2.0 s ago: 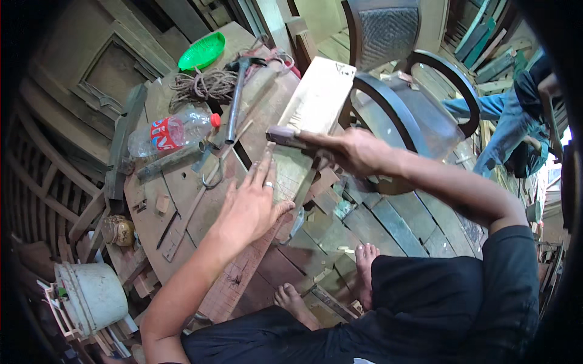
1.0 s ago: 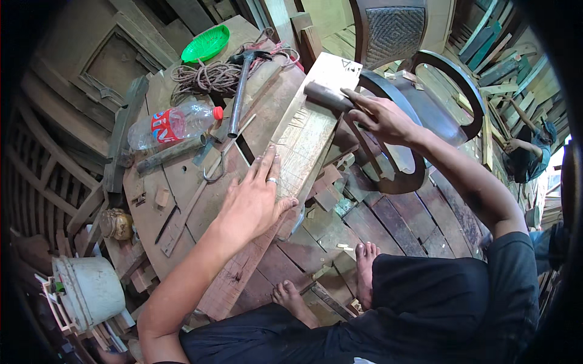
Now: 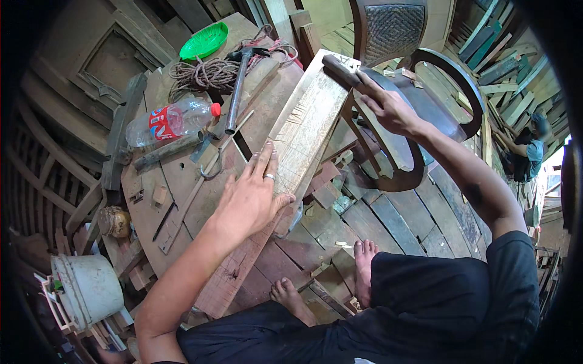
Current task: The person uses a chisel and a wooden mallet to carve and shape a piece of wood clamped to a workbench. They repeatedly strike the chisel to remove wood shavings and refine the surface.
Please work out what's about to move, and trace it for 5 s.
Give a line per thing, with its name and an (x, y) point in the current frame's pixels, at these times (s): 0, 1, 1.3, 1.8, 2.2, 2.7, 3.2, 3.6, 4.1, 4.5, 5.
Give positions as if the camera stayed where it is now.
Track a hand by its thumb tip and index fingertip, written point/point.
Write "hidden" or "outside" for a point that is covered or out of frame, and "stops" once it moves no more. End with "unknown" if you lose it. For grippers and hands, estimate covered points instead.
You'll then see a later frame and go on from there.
sanding stick wrapped in sandpaper: (353, 80) (322, 163) (322, 161) (315, 152) (348, 93) (358, 83) (330, 120) (313, 153) (349, 98) (371, 91) (343, 103)
pale curved wooden plank: (285, 164) (275, 193) (275, 193) (275, 193) (282, 177) stops
left hand: (288, 195)/(269, 153) (286, 165)/(270, 140) (278, 156)/(266, 144) (279, 163)/(260, 127) (286, 205)/(267, 153) (292, 205)/(268, 152) (287, 205)/(253, 153) (286, 207)/(252, 155) (288, 207)/(253, 170) (290, 205)/(256, 167) (286, 205)/(252, 168)
right hand: (361, 99)/(358, 76) (341, 156)/(341, 185) (337, 151)/(342, 174) (335, 151)/(320, 150) (367, 117)/(357, 87) (375, 118)/(358, 97) (360, 137)/(343, 111) (351, 156)/(322, 132) (364, 125)/(339, 104) (386, 134)/(375, 115) (361, 129)/(347, 101)

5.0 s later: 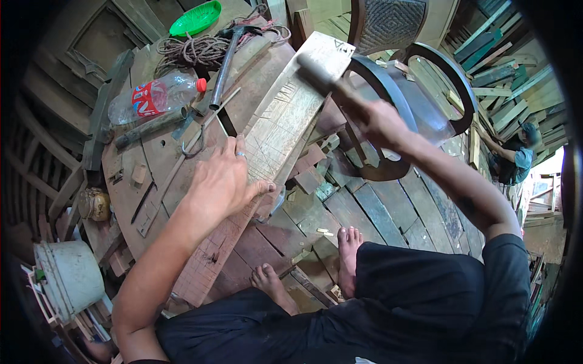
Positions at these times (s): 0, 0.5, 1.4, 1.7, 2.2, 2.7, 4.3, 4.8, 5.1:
sanding stick wrapped in sandpaper: (334, 85) (308, 115) (350, 65) (354, 64) (330, 76) (328, 76) (357, 63) (306, 100) (303, 97)
left hand: (269, 186)/(235, 145) (267, 187)/(232, 156) (269, 186)/(238, 138) (270, 184)/(238, 135) (265, 184)/(233, 137) (265, 187)/(233, 137) (269, 183)/(239, 134) (264, 185)/(232, 133) (266, 186)/(234, 134)
right hand: (351, 112)/(338, 82) (343, 129)/(318, 104) (361, 100)/(348, 68) (361, 98)/(351, 68) (351, 97)/(336, 71) (354, 99)/(335, 74) (362, 99)/(351, 69) (339, 112)/(317, 90) (338, 108)/(318, 88)

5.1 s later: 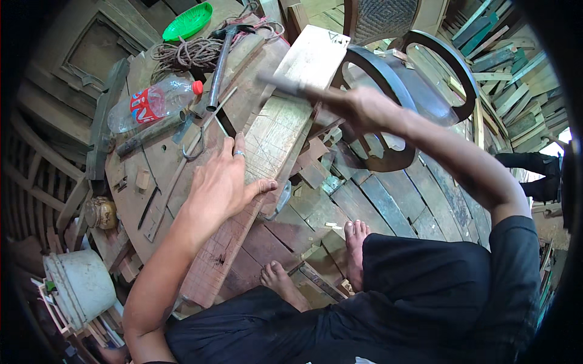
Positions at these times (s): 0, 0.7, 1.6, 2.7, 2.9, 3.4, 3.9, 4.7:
sanding stick wrapped in sandpaper: (305, 91) (323, 77) (366, 44) (366, 56) (367, 55) (368, 57) (367, 57) (387, 51)
pale curved wooden plank: (266, 151) (271, 151) (269, 150) (272, 152) (272, 151) (273, 151) (272, 151) (270, 132)
left hand: (272, 183)/(237, 133) (272, 182)/(238, 134) (273, 181)/(240, 132) (276, 191)/(242, 131) (275, 191)/(241, 133) (275, 190)/(242, 132) (275, 191)/(241, 131) (258, 186)/(241, 133)
right hand: (341, 100)/(320, 80) (344, 95)/(322, 71) (376, 62)/(365, 37) (375, 86)/(371, 48) (374, 88)/(371, 49) (374, 88)/(372, 50) (374, 90)/(372, 52) (381, 73)/(389, 71)

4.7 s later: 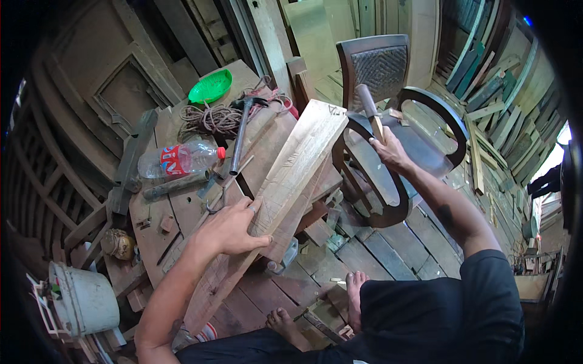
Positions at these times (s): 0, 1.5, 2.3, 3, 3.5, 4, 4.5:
sanding stick wrapped in sandpaper: (373, 116) (369, 38) (368, 11) (381, 7) (394, 10) (347, 17) (329, 4)
pale curved wooden plank: (276, 196) (190, 147) (87, 154) (66, 173) (70, 184) (80, 177) (65, 162)
dark brown wooden plank: (296, 209) (331, 122) (187, 137) (186, 130) (259, 116) (318, 85) (341, 23)
left hand: (266, 239)/(253, 196) (182, 175)/(172, 152) (92, 152)/(76, 155) (63, 161)/(63, 145) (57, 165)/(59, 151) (62, 166)/(66, 148) (69, 165)/(71, 155)
right hand: (369, 138)/(377, 135) (348, 67)/(356, 59) (332, 44)/(342, 32) (334, 32)/(341, 21) (354, 19)/(356, 14) (310, 25)/(311, 7) (295, 33)/(314, 21)

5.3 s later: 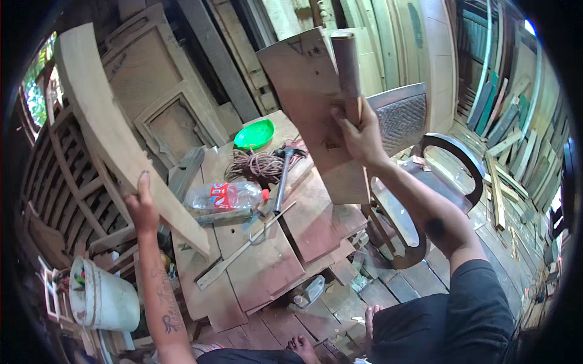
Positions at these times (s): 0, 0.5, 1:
sanding stick wrapped in sandpaper: (350, 93) (345, 112) (338, 123)
pale curved wooden plank: (123, 155) (119, 163) (144, 156)
dark brown wooden plank: (323, 118) (311, 116) (321, 159)
left hand: (141, 173)/(143, 171) (142, 175)/(140, 170) (157, 177)/(156, 172)
right hand: (333, 109)/(339, 97) (331, 129)/(338, 116) (330, 141)/(338, 135)

